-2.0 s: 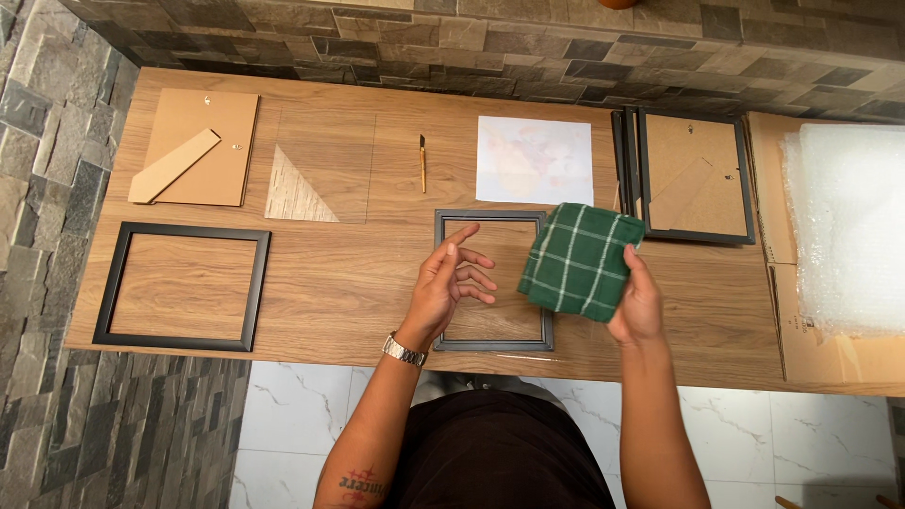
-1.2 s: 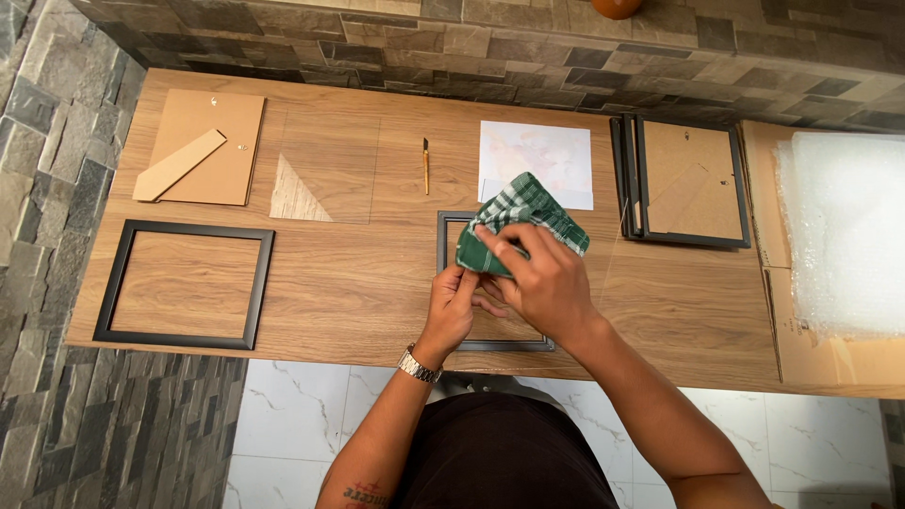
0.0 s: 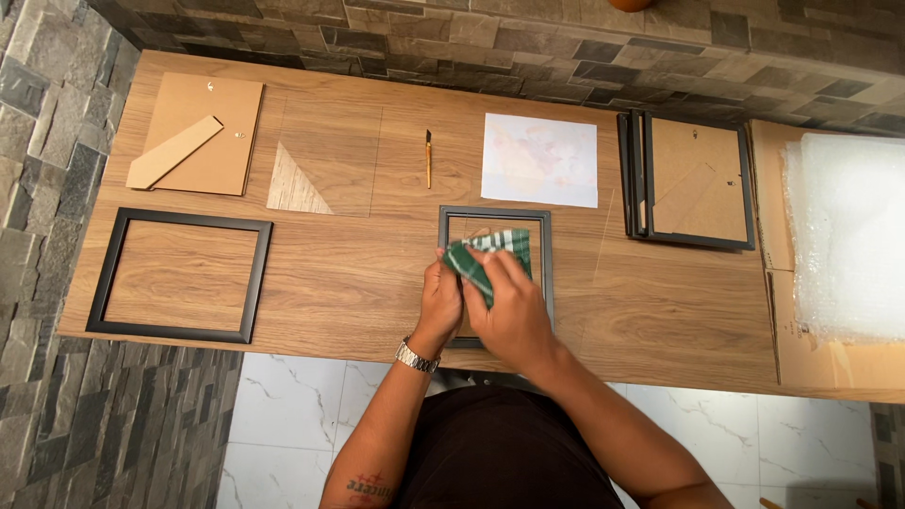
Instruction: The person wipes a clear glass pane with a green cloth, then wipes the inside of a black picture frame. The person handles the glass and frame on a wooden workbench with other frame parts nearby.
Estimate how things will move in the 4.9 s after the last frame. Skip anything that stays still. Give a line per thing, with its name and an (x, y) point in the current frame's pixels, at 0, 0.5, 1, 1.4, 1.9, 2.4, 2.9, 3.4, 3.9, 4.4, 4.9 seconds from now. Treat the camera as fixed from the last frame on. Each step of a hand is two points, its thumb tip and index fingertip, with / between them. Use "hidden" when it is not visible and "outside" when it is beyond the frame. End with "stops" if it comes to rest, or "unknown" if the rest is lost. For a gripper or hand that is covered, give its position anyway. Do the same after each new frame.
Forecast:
green checked cloth: (489, 263) (481, 274) (482, 300) (484, 287) (483, 289) (480, 295) (461, 304) (473, 283) (530, 217) (551, 193) (526, 184)
clear glass pane: (534, 262) (526, 260) (519, 253) (514, 236) (505, 224) (479, 210) (455, 194) (451, 193) (470, 230) (483, 244) (509, 256)
left hand: (440, 255)/(473, 252) (424, 228)/(471, 216) (450, 232)/(471, 213) (435, 219)/(469, 205) (435, 215)/(456, 199) (410, 210)/(434, 192) (384, 206)/(409, 183) (375, 207)/(399, 183) (410, 233)/(435, 214) (425, 239)/(452, 230) (456, 246)/(476, 239)
right hand: (464, 279)/(462, 254) (459, 273)/(455, 255) (465, 311)/(455, 293) (466, 303)/(457, 282) (464, 318)/(455, 297) (462, 330)/(452, 307) (441, 338)/(432, 311) (463, 308)/(451, 285) (507, 219)/(517, 197) (525, 192)/(538, 171) (492, 208)/(505, 178)

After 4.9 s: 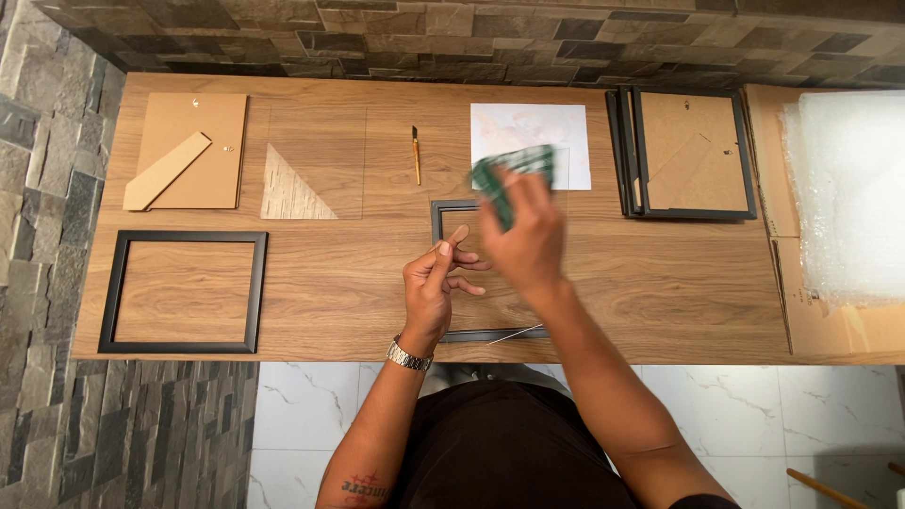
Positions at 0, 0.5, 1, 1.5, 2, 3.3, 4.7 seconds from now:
green checked cloth: (512, 178) (563, 206) (536, 275) (536, 293) (538, 279) (537, 197) (485, 307)
clear glass pane: (502, 252) (496, 260) (490, 239) (486, 229) (513, 226) (493, 256) (529, 288)
left hand: (447, 246)/(468, 237) (412, 239)/(439, 225) (421, 224)/(443, 236) (459, 256)/(410, 195) (525, 332)/(517, 244) (415, 255)/(468, 223) (426, 245)/(440, 237)
right hand: (481, 205)/(490, 174) (591, 176)/(583, 181) (556, 261)/(548, 250) (536, 287)/(538, 268) (561, 253)/(539, 256) (538, 240)/(522, 201) (526, 258)/(483, 266)

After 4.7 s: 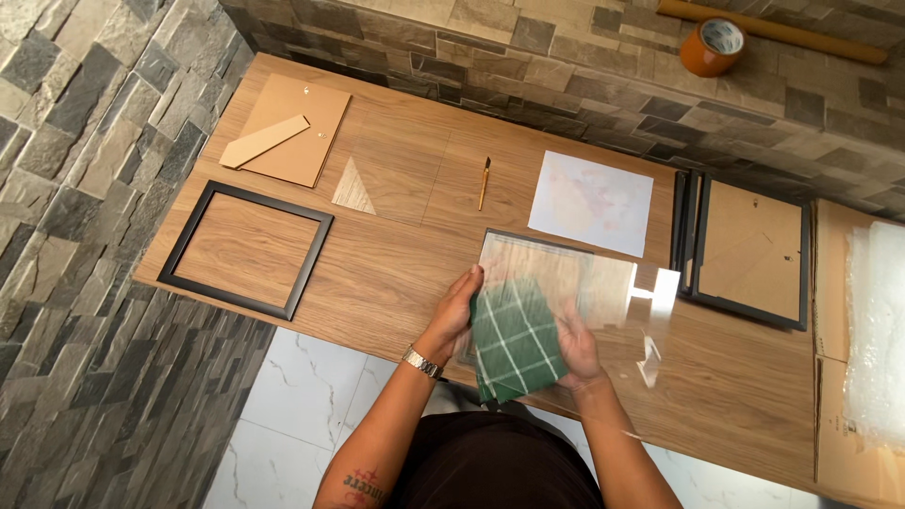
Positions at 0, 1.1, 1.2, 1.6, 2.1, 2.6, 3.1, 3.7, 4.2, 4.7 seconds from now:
green checked cloth: (516, 341) (526, 315) (521, 308) (467, 260) (425, 244) (421, 236) (445, 277) (485, 302) (558, 327) (606, 339)
clear glass pane: (563, 335) (482, 262) (478, 260) (412, 224) (386, 188) (389, 174) (396, 172) (393, 172) (389, 163) (402, 167)
left hand: (475, 267)/(488, 264) (405, 266)/(410, 254) (403, 268)/(406, 256) (372, 269)/(363, 261) (354, 222)/(342, 214) (362, 216)/(361, 215) (370, 213)/(370, 220) (365, 207)/(372, 219) (386, 217)/(390, 213) (434, 206)/(406, 187)
right hand: (567, 306)/(524, 302) (533, 292)/(532, 290) (528, 285)/(528, 283) (461, 239)/(466, 244) (409, 227)/(422, 227) (406, 223)/(422, 222) (435, 267)/(447, 266) (478, 288)/(491, 287) (557, 312)/(567, 312) (606, 325)/(613, 325)

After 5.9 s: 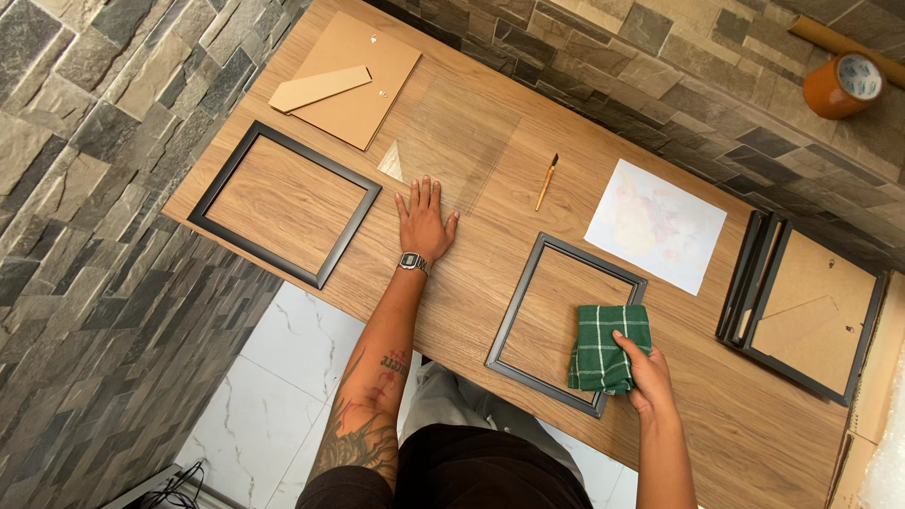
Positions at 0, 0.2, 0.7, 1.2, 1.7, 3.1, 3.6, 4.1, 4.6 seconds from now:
green checked cloth: (609, 348) (611, 349) (612, 350) (618, 366) (626, 372) (622, 340) (690, 387) stops
left hand: (458, 214)/(438, 184) (459, 215)/(443, 183) (461, 215)/(445, 185) (435, 178)/(399, 138) (435, 187)/(401, 147) (522, 332)/(521, 310) (517, 328)/(521, 312) stops
right hand: (609, 329)/(614, 334) (611, 330)/(616, 334) (613, 333)/(617, 335) (623, 350)/(627, 354) (635, 357)/(637, 359) (643, 321)/(639, 319) (722, 376)/(717, 379) (612, 373)/(626, 351) (607, 373)/(623, 345)

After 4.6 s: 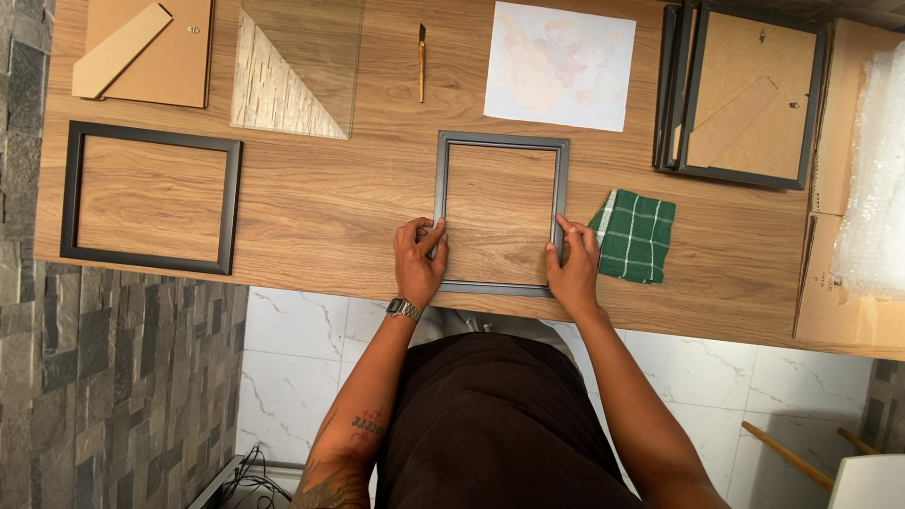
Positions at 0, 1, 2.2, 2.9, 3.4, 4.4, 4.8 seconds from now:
green checked cloth: (633, 236) (633, 236) (633, 236) (633, 236) (632, 234) (580, 221) (578, 210)
left hand: (444, 236)/(446, 220) (442, 244)/(449, 223) (445, 239)/(447, 222) (446, 238)/(447, 222) (444, 239)/(446, 220) (449, 231)/(440, 185) (447, 229)/(442, 187)
right hand: (551, 248)/(558, 215) (551, 248)/(556, 216) (549, 247)/(550, 215) (551, 245)/(549, 219) (587, 224)/(612, 202) (545, 222)/(563, 196) (563, 198)/(564, 184)

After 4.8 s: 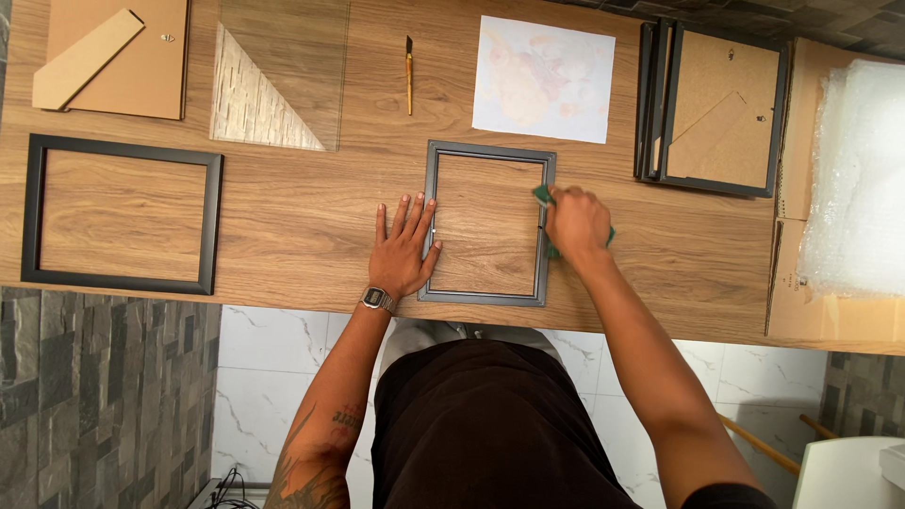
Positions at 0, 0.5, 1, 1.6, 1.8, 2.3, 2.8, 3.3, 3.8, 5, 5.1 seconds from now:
green checked cloth: (566, 221) (570, 224) (578, 225) (578, 225) (576, 191) (567, 192) (559, 209) (563, 194) (563, 192) (565, 214) (563, 193)
right hand: (551, 209)/(551, 195) (554, 212)/(552, 202) (560, 215)/(558, 201) (561, 214)/(558, 199) (560, 178)/(558, 164) (545, 175)/(548, 166) (536, 202)/(538, 194) (543, 178)/(546, 170) (544, 174)/(547, 162) (541, 203)/(544, 189) (546, 179)/(548, 164)

